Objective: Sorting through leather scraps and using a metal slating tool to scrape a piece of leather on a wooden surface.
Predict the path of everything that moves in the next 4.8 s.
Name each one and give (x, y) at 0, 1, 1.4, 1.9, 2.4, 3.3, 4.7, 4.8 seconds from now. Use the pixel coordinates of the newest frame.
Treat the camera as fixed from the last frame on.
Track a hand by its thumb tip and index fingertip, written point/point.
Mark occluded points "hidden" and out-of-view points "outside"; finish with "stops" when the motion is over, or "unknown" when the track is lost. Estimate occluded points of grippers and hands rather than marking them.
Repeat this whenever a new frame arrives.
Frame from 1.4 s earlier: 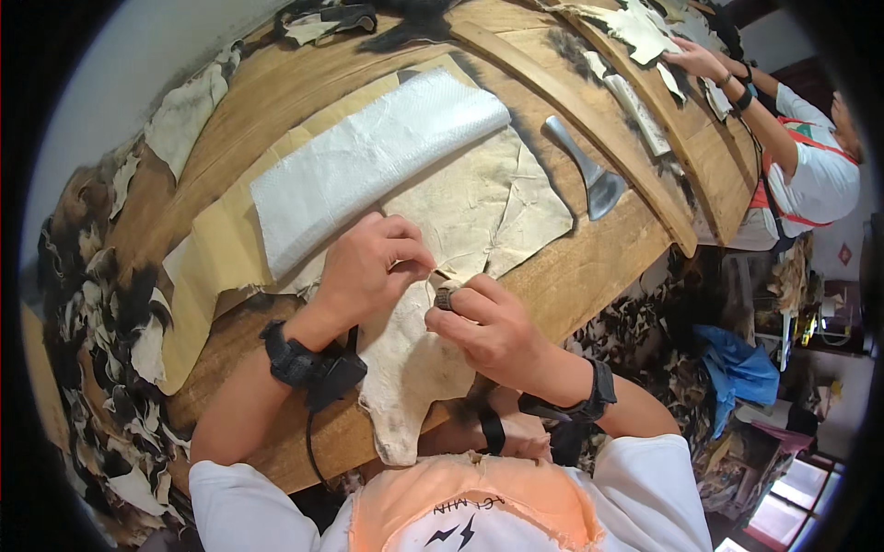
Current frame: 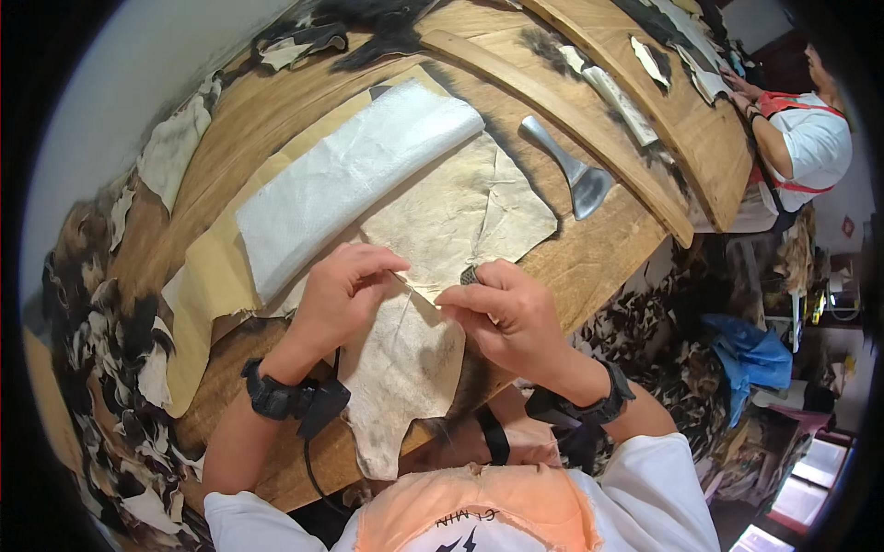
left hand: (384, 288)/(405, 268) (406, 288)/(412, 274) (409, 287)/(410, 276) (406, 273)/(404, 271) (383, 299)/(403, 279) (385, 315)/(411, 297) (428, 277)/(428, 273) (437, 282)/(436, 279)
right hand: (459, 312)/(450, 301) (442, 295)/(438, 286) (441, 297)/(439, 290) (465, 295)/(457, 289) (445, 329)/(435, 321) (439, 295)/(431, 285) (488, 298)/(483, 291) (486, 288)/(482, 284)

